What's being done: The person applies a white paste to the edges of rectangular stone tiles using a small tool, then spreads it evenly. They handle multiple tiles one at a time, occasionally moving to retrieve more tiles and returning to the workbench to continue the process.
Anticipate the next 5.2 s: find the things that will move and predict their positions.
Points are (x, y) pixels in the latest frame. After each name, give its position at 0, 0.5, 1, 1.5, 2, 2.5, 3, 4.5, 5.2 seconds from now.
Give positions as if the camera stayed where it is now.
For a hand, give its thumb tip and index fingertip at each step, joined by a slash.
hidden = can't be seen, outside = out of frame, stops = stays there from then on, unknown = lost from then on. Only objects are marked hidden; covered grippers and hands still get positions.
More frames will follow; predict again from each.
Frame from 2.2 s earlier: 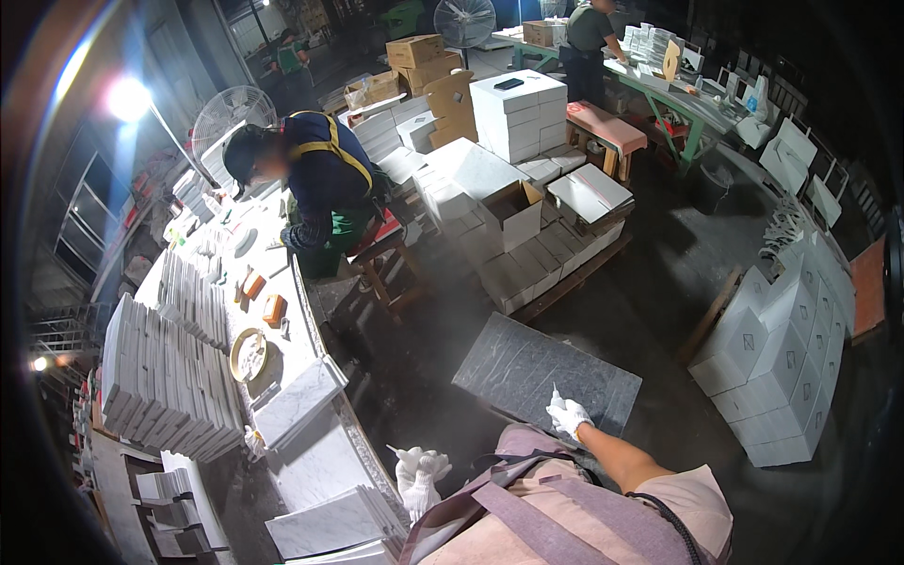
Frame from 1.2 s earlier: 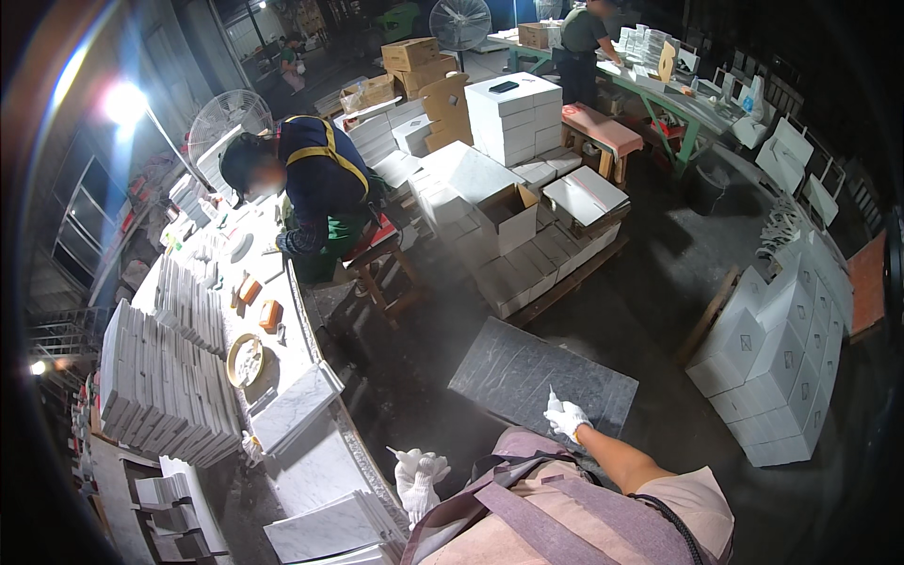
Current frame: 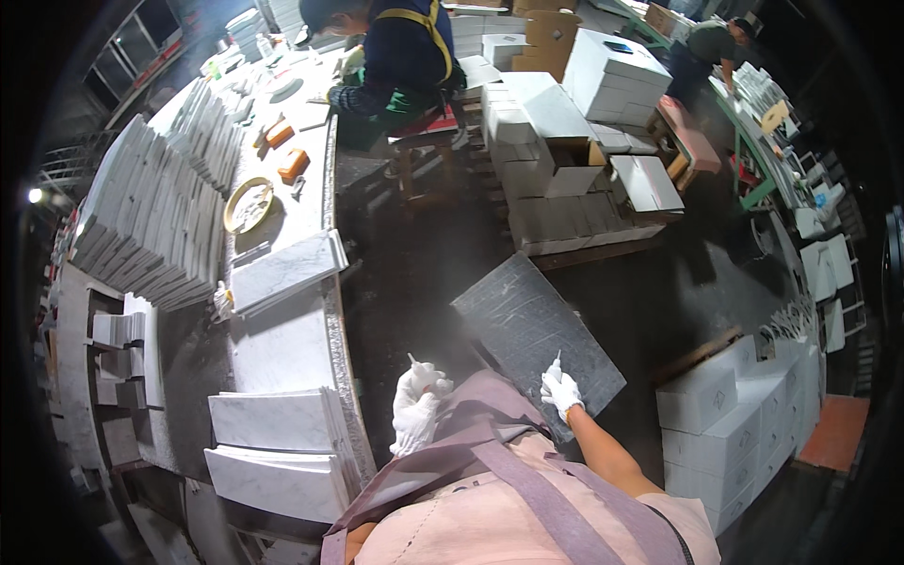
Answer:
small glue bottle with nozzle: (555, 370) (547, 367) (560, 368) (557, 352) (557, 356) (564, 369) (576, 387) (564, 408) (603, 393)
small glue bottle with nozzle: (417, 369) (399, 374) (380, 371) (377, 366) (403, 369) (406, 369) (441, 355) (477, 355) (533, 341)
left hand: (436, 392)/(426, 368) (418, 390)/(411, 372) (398, 380)/(396, 368) (396, 378)/(391, 365) (422, 380)/(407, 365) (430, 378)/(422, 367) (465, 370)/(456, 356) (495, 374)/(492, 354) (547, 362)/(548, 343)
right hand: (544, 376)/(549, 379) (535, 372)/(540, 376) (549, 371)/(553, 379) (546, 358)/(553, 361) (548, 359)/(552, 364) (552, 376)/(558, 377) (565, 391)/(570, 394) (554, 412)/(557, 414) (596, 399)/(600, 401)

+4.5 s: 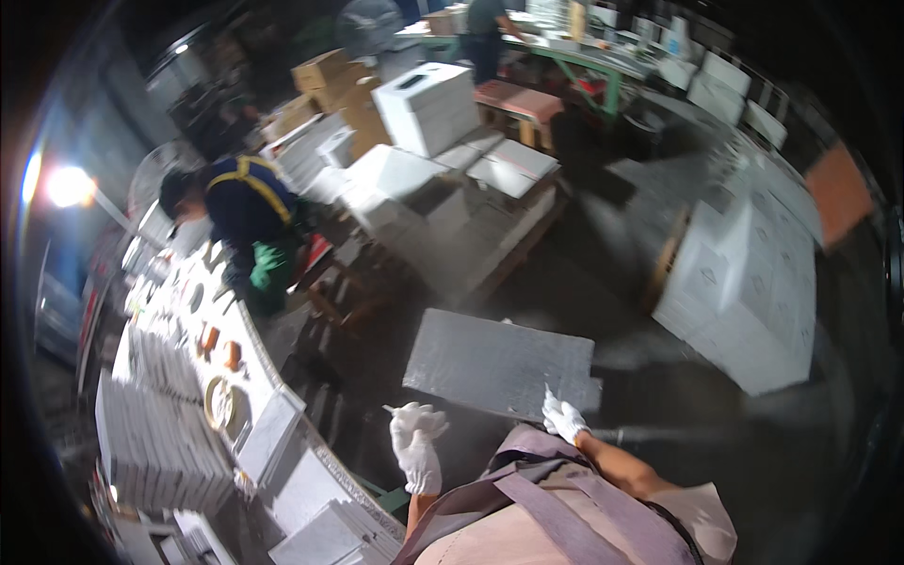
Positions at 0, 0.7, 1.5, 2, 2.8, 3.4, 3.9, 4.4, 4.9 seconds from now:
small glue bottle with nozzle: (549, 401) (580, 363) (578, 345) (570, 344) (570, 340) (577, 344) (589, 353) (598, 340) (520, 347)
small glue bottle with nozzle: (400, 414) (435, 378) (451, 378) (454, 381) (462, 368) (464, 360) (471, 350) (460, 357) (394, 361)
left hand: (423, 420)/(413, 406) (459, 385)/(450, 371) (474, 386)/(461, 372) (477, 388)/(463, 376) (483, 377)/(471, 364) (482, 366)/(470, 355) (487, 358)/(476, 347) (478, 361)/(470, 358) (394, 367)/(409, 373)
right hand: (543, 410)/(548, 410) (577, 373)/(583, 371) (575, 353)/(585, 349) (569, 351)/(576, 346) (571, 347)/(579, 351) (577, 353)/(590, 361) (586, 360)/(595, 369) (593, 346)/(598, 348) (515, 356)/(523, 357)

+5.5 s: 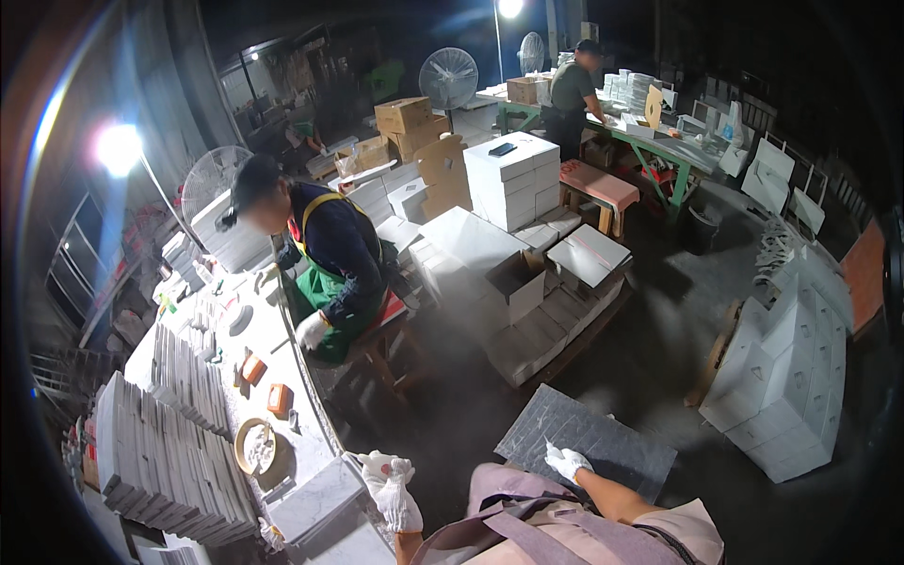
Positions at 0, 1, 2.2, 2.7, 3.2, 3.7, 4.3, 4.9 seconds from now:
small glue bottle with nozzle: (552, 452) (358, 387) (347, 361) (285, 369) (274, 375) (263, 373) stops
small glue bottle with nozzle: (364, 462) (335, 449) (305, 449) (295, 466) (295, 465) (288, 457) stops
left hand: (396, 458)/(377, 451) (340, 441)/(350, 446) (312, 438)/(304, 446) (306, 460)/(298, 465) (316, 464)/(289, 465) (285, 439)/(272, 451) (329, 526)/(311, 511) (334, 513)/(339, 512)
right hand: (546, 460)/(557, 460) (367, 399)/(366, 398) (353, 372)/(352, 371) (288, 373)/(289, 369) (278, 377)/(275, 372) (306, 414)/(310, 420) (328, 479)/(330, 495) (313, 464)/(315, 484)

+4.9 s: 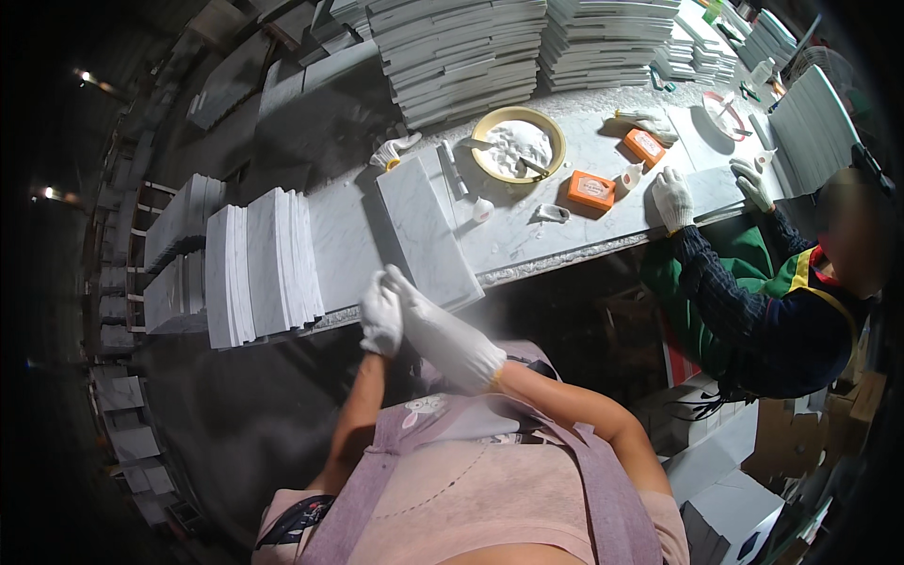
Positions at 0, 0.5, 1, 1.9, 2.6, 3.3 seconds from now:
white glove with yellow cuff: hidden hidden hidden (456, 353) (588, 329) hidden
left hand: (384, 274)/(392, 275) (354, 215)/(357, 230) (368, 234)/(376, 216) (471, 317)/(493, 308) (405, 345)/(420, 339) (385, 262)/(371, 216)
right hand: (408, 309)/(390, 292) (503, 303)/(491, 271) (479, 288)/(463, 285) (497, 308)/(488, 315) (624, 333)/(610, 333) (458, 328)/(464, 313)

